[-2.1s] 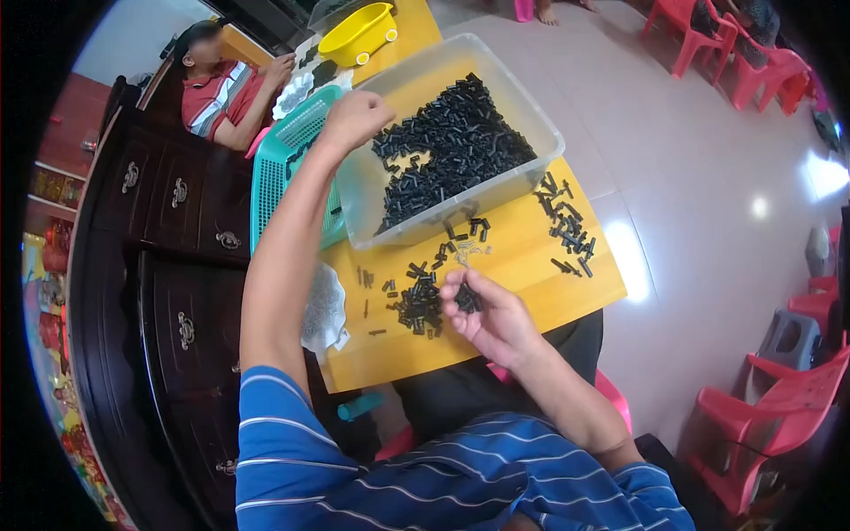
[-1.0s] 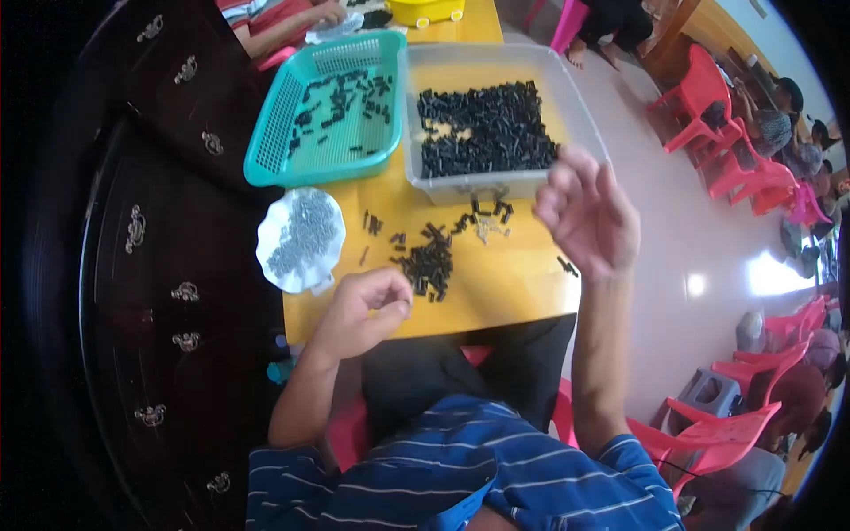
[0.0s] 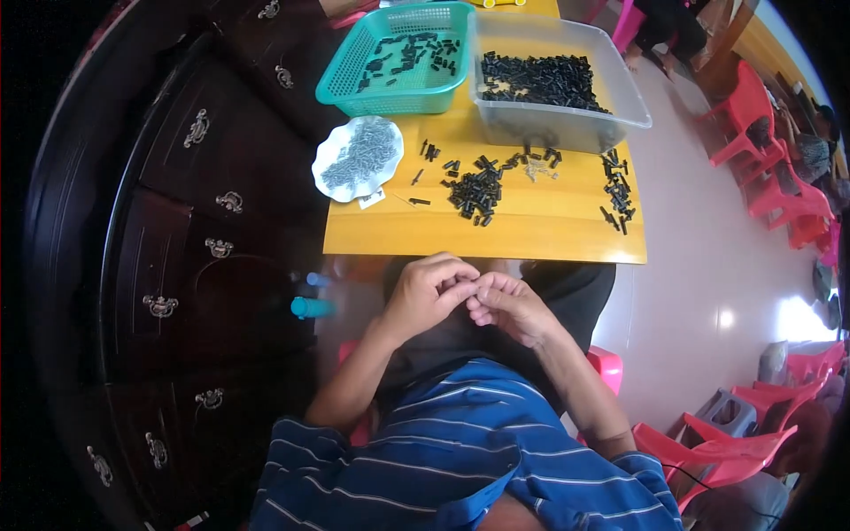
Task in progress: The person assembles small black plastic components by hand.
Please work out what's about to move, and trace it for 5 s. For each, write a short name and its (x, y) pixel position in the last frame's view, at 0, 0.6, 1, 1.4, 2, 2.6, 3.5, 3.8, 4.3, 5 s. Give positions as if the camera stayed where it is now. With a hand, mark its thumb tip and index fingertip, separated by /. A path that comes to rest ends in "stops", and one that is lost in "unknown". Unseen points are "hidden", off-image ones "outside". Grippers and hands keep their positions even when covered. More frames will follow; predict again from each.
small black plastic part: hidden hidden hidden (497, 232) (508, 258) (502, 253) (502, 250) (506, 247) (518, 247) (524, 244)
left hand: (472, 287)/(473, 279) (482, 229)/(478, 220) (482, 216)/(477, 214) (491, 237)/(489, 231) (505, 258)/(507, 252) (519, 178)/(521, 174) (511, 186)/(511, 183) (511, 231)/(515, 221) (514, 244)/(518, 239) (514, 224)/(510, 226)
right hand: (486, 288)/(478, 291) (499, 272)/(488, 281) (503, 265)/(493, 268) (510, 255)/(501, 259) (514, 251)/(505, 261) (511, 253)/(500, 259) (509, 252)/(499, 258) (514, 249)/(503, 254) (527, 243)/(516, 250) (532, 240)/(522, 246)

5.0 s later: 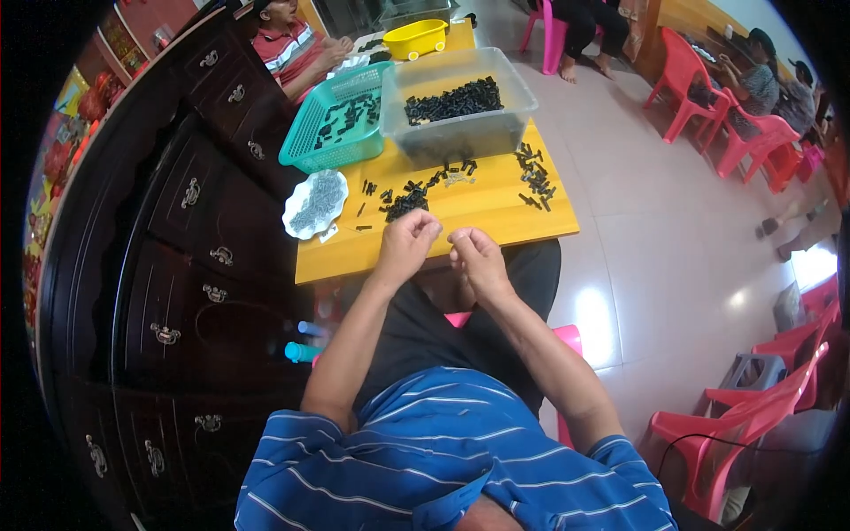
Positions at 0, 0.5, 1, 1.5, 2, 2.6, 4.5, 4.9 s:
small black plastic part: (450, 239) (444, 239) (438, 240) (443, 238) (440, 239) (438, 237) (430, 251) (425, 260)
left hand: (436, 223)/(435, 227) (434, 196)/(432, 189) (433, 238)/(435, 239) (433, 237)/(434, 238) (434, 236)/(434, 234) (434, 238)/(434, 234) (420, 251)/(423, 247) (417, 257)/(418, 252)
right hand: (456, 233)/(450, 242) (449, 236)/(446, 241) (441, 237)/(437, 247) (450, 228)/(442, 239) (447, 229)/(438, 243) (445, 229)/(431, 247) (437, 252)/(434, 250) (432, 260)/(428, 260)

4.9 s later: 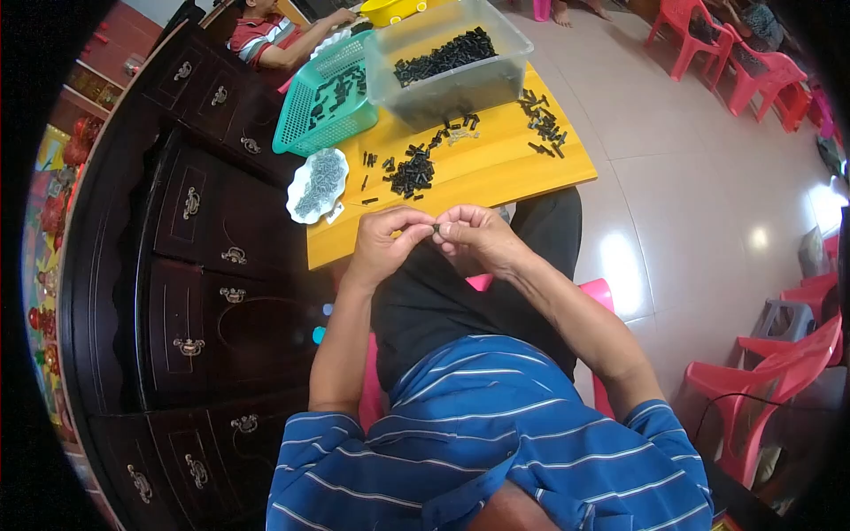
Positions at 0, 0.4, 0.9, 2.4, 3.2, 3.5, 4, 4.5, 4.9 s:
small black plastic part: hidden hidden hidden hidden hidden hidden (408, 201) (459, 203) (454, 209)
left hand: (427, 225)/(427, 220) (424, 217)/(424, 210) (430, 216)/(433, 212) (441, 231)/(441, 212) (409, 194)/(409, 187) (412, 200)/(412, 194) (407, 204)/(405, 200) (445, 198)/(445, 191) (430, 160)/(426, 158)
right hand: (443, 226)/(440, 226) (445, 217)/(445, 214) (449, 217)/(448, 215) (448, 219)/(441, 225) (441, 230)/(439, 233) (441, 228)/(439, 231) (442, 227)/(440, 230) (466, 198)/(462, 204) (461, 202)/(461, 208)

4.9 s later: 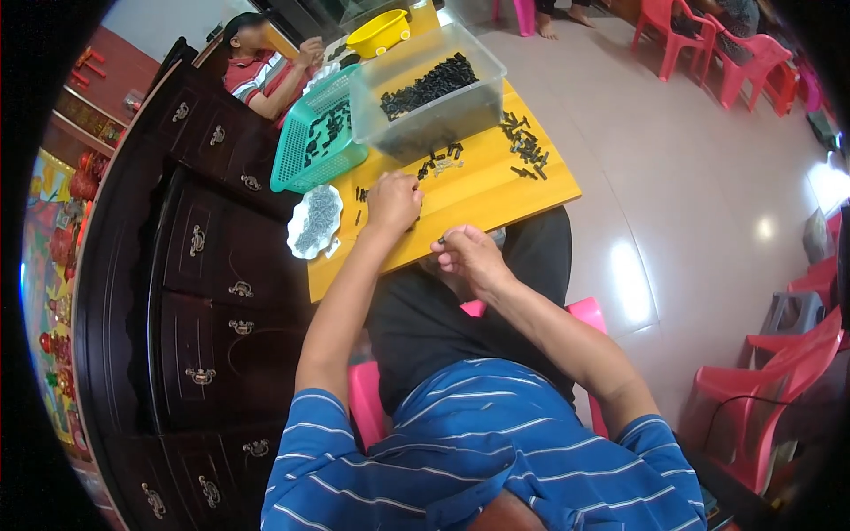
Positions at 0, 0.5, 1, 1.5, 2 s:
left hand: (418, 192)/(414, 190) (419, 192)/(416, 191) (406, 179)/(403, 177) (411, 242)/(414, 240) (420, 244)/(421, 241)
right hand: (447, 232)/(448, 239) (445, 234)/(443, 240) (442, 235)/(440, 240) (435, 246)/(431, 243) (431, 251)/(427, 243)

